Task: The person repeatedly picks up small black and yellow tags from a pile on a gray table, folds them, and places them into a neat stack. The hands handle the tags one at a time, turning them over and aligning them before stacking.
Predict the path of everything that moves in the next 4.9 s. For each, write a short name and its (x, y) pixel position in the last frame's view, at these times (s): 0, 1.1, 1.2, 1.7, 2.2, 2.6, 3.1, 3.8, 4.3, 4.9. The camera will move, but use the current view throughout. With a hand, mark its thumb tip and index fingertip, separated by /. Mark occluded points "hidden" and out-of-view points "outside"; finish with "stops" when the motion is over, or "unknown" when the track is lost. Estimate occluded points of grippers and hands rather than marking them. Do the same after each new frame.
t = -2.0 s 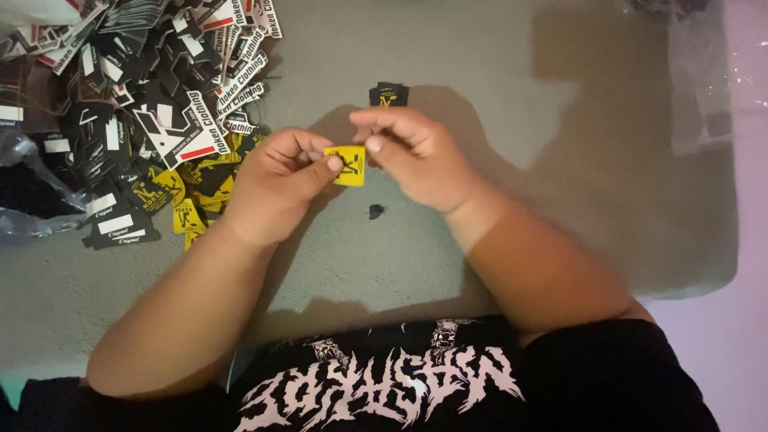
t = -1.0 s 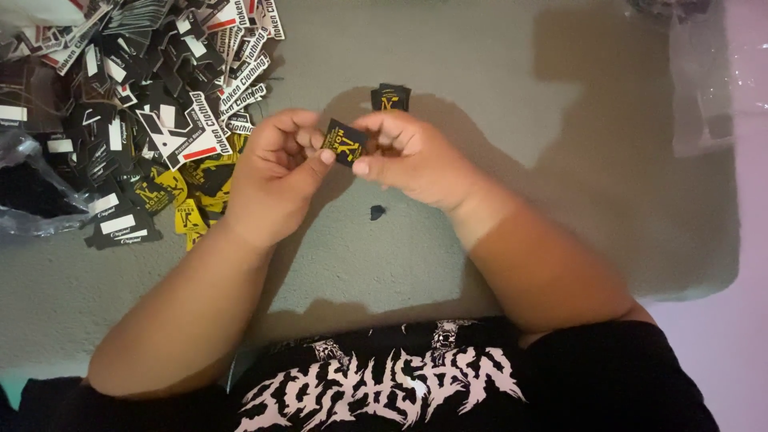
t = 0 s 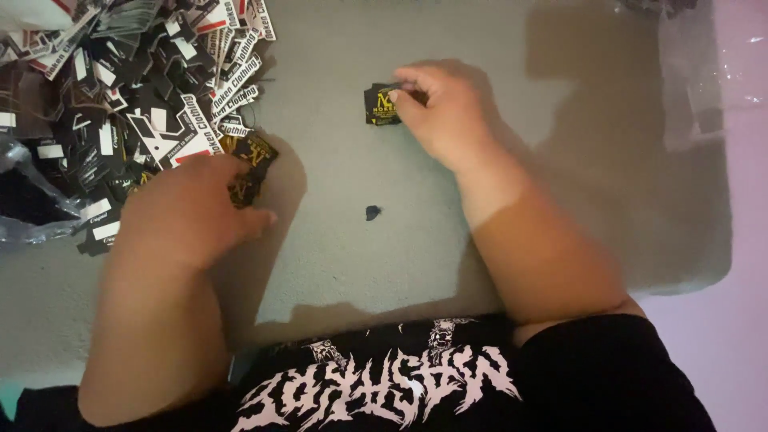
black and yellow tag: hidden (281, 136) (298, 140) (345, 172) (383, 90) (379, 98) (379, 98) hidden hidden hidden
black and yellow tag: hidden hidden (315, 160) (349, 199) (326, 179) (329, 152) (341, 143) (380, 99) stops
black and yellow tag: hidden hidden hidden (322, 148) (322, 148) hidden hidden (326, 153) (338, 159) (355, 140)
left hand: (268, 219)/(238, 166) (270, 151)/(270, 143) (291, 153)/(293, 160) (336, 190)/(340, 170) (305, 174)/(314, 164) (309, 150)/(308, 150) (321, 161)/(320, 149) (331, 190)/(322, 144) (330, 163)/(336, 163) (339, 170)/(338, 165)
right hand: (398, 93)/(395, 75) (367, 128)/(369, 108) (356, 148)/(354, 123) (353, 167)/(343, 155) (387, 104)/(383, 86) (361, 140)/(352, 120) (363, 148)/(347, 121) (398, 93)/(390, 87) (357, 155)/(347, 129) (370, 142)/(363, 135)

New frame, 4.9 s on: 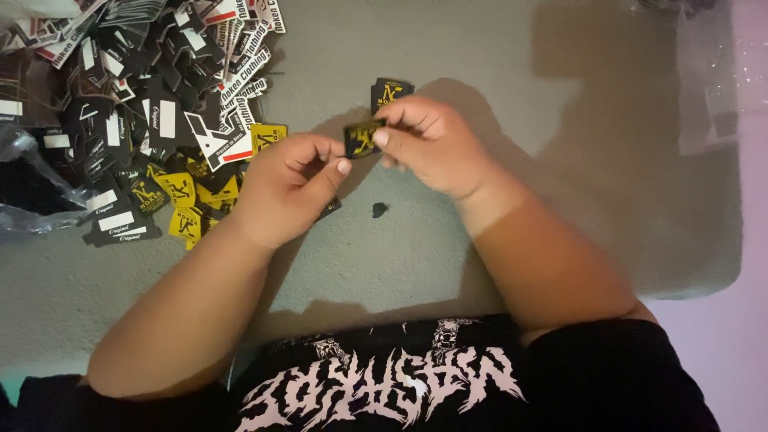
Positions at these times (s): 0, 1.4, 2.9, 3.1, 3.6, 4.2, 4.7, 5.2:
stack of black and yellow tags: (390, 95) (390, 95) (361, 146) (361, 148) (343, 163) (370, 182) (333, 147) (357, 109)
black and yellow tag: (364, 137) (393, 95) hidden hidden hidden hidden hidden hidden
left hand: (346, 167)/(346, 162) (348, 218)/(350, 160) (352, 167)/(349, 157) (337, 159)/(347, 155) (329, 156)/(344, 136) (355, 175)/(372, 163) (335, 152)/(331, 136) (337, 150)/(334, 133)
right hand: (378, 139)/(372, 132) (408, 82)/(403, 72) (358, 153)/(367, 140) (361, 154)/(368, 140) (354, 171)/(348, 138) (340, 212)/(332, 156) (348, 162)/(354, 154) (379, 113)/(382, 111)

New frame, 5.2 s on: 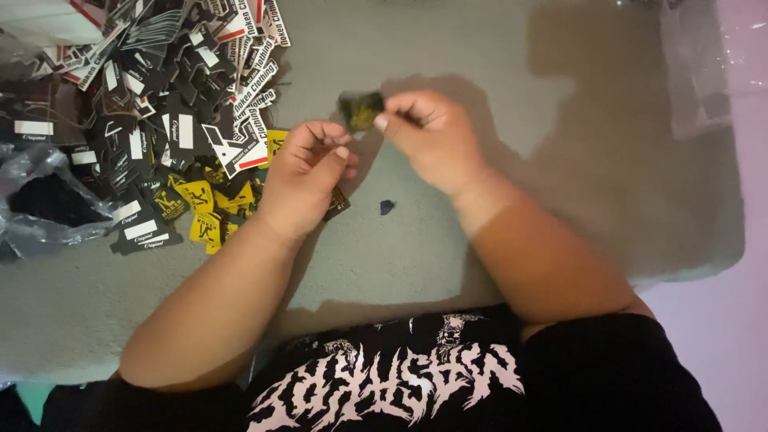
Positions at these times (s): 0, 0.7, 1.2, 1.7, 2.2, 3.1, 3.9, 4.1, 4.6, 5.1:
stack of black and yellow tags: (361, 110) (386, 21) stops
black and yellow tag: (337, 203) (334, 199) (336, 180) (350, 151) (376, 112) (376, 112) hidden hidden hidden hidden
black and yellow tag: hidden hidden hidden hidden (306, 186) (357, 126) (370, 111) (376, 105) stops
black and yellow tag: hidden hidden hidden hidden hidden hidden (311, 193) (307, 196) (345, 161) (352, 150)
left hand: (343, 151)/(340, 135) (348, 216)/(353, 169) (331, 188)/(320, 188) (326, 141)/(339, 130) (311, 209)/(284, 176) (340, 163)/(331, 137) (307, 158)/(298, 141) (308, 189)/(292, 164) (332, 158)/(323, 143) (347, 164)/(340, 145)
right hand: (381, 114)/(383, 112) (396, 28)/(401, 28) (394, 34)/(407, 30) (356, 138)/(352, 139) (366, 140)/(371, 137) (357, 146)/(357, 140) (385, 115)/(382, 110) (388, 97)/(390, 78) (358, 155)/(351, 140) (359, 150)/(358, 133)

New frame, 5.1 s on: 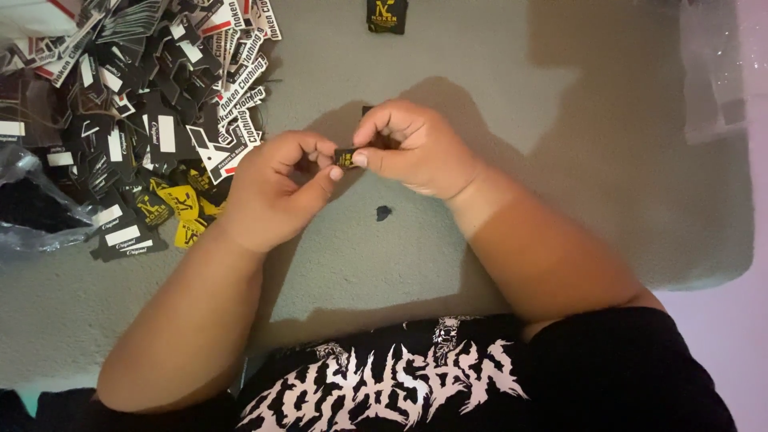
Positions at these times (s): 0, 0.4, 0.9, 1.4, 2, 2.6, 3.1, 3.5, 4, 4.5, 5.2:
black and yellow tag: (347, 158) (342, 158) (382, 129) (379, 128) (378, 128) (376, 126) (376, 126) (376, 126) (376, 126) (376, 126) hidden
black and yellow tag: hidden hidden hidden hidden hidden hidden (256, 183) (266, 166) (297, 143) (355, 145) (379, 131)
black and yellow tag: hidden hidden hidden hidden hidden hidden hidden hidden (301, 175) (338, 184) (369, 110)
white Noken Clothing hang tag with red stripe: (224, 146) (224, 146) (224, 146) (224, 146) (224, 146) (224, 146) (270, 135) (260, 123) stops
left hand: (341, 172)/(334, 153) (328, 154)/(328, 149) (298, 202)/(272, 168) (293, 207)/(261, 168) (271, 189)/(247, 148) (260, 228)/(236, 187) (256, 192)/(253, 181) (256, 174)/(245, 176) (276, 142)/(270, 150) (330, 170)/(325, 169) (275, 156)/(263, 144)
right hand: (354, 158)/(354, 140) (355, 161)/(354, 149) (386, 117)/(376, 103) (383, 153)/(383, 119) (370, 149)/(363, 123) (365, 153)/(358, 104) (367, 145)/(360, 109) (366, 148)/(361, 111) (357, 178)/(351, 121) (364, 142)/(365, 134) (383, 101)/(381, 93)

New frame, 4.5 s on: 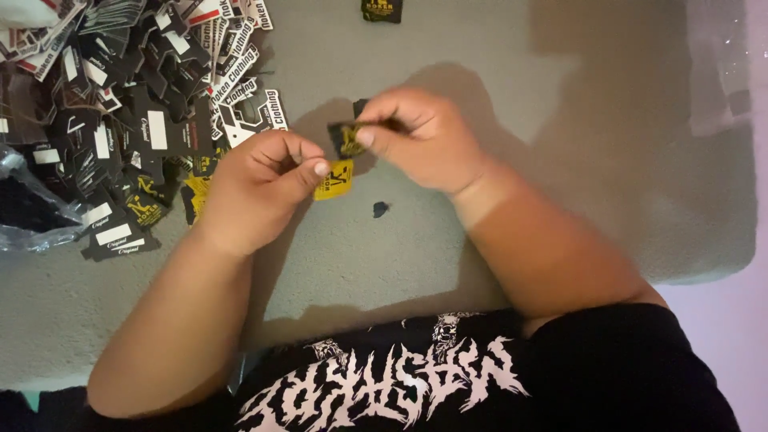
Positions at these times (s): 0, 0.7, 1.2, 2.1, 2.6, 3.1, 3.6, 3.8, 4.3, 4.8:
black and yellow tag: (350, 138) (376, 124) hidden hidden hidden hidden hidden hidden hidden hidden
black and yellow tag: (334, 179) (365, 101) (376, 116) hidden hidden hidden hidden hidden hidden hidden
black and yellow tag: hidden hidden (291, 146) (350, 148) (373, 114) (376, 108) (376, 108) hidden hidden hidden
black and yellow tag: hidden hidden hidden hidden (336, 141) (344, 142) (366, 94) (375, 106) (371, 98) hidden
black and yellow tag: hidden hidden hidden hidden (311, 140) (314, 142) (322, 145) (328, 150) (332, 145) (367, 98)
left hand: (325, 164)/(320, 163) (268, 149)/(256, 137) (305, 154)/(299, 155) (339, 164)/(345, 147) (336, 148)/(332, 131) (343, 152)/(336, 137) (335, 152)/(332, 138) (337, 158)/(335, 136) (340, 152)/(332, 144) (323, 139)/(330, 132)
right hand: (360, 135)/(360, 127) (379, 92)/(377, 84) (373, 117)/(377, 74) (350, 137)/(353, 135) (388, 110)/(379, 102) (378, 82)/(375, 73) (390, 82)/(381, 75) (392, 90)/(381, 99) (346, 147)/(354, 147) (377, 96)/(375, 85)

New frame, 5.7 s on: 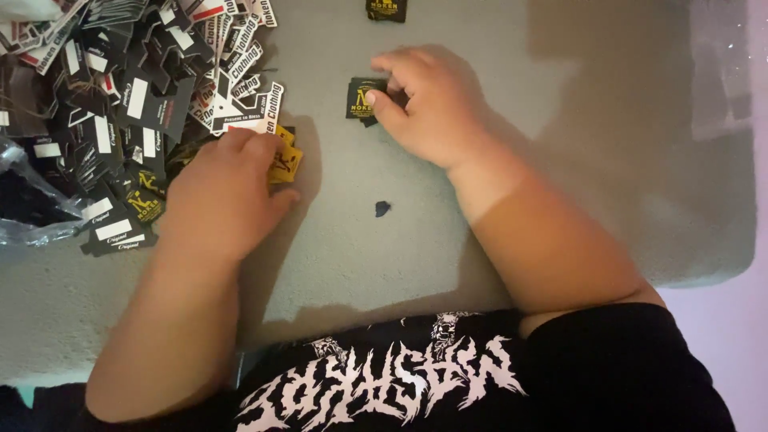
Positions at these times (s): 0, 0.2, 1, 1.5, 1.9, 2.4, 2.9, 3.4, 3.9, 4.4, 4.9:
black and yellow tag: hidden hidden (330, 148) (337, 160) (356, 128) (368, 96) hidden hidden hidden hidden hidden
black and yellow tag: hidden hidden hidden hidden (329, 167) (356, 153) (366, 94) (372, 98) (371, 92) (371, 92) hidden
black and yellow tag: hidden hidden hidden hidden hidden hidden (314, 156) (320, 155) (333, 145) (348, 130) (370, 93)
black and yellow tag: hidden hidden hidden hidden hidden hidden hidden hidden (332, 177) (342, 175) (339, 161)
left hand: (292, 197)/(274, 147) (273, 165)/(266, 160) (347, 166)/(338, 134) (354, 177)/(344, 132) (316, 161)/(318, 132) (346, 162)/(342, 165) (299, 160)/(318, 124) (324, 158)/(324, 131) (341, 149)/(339, 144) (340, 153)/(335, 147) (333, 142)/(322, 133)
right hand: (373, 94)/(373, 64) (373, 98)/(367, 79) (344, 141)/(341, 142) (341, 154)/(337, 148) (365, 115)/(360, 109) (349, 146)/(349, 141) (381, 84)/(377, 77) (364, 130)/(368, 75) (341, 147)/(342, 143) (357, 122)/(350, 119) (358, 140)/(357, 121)

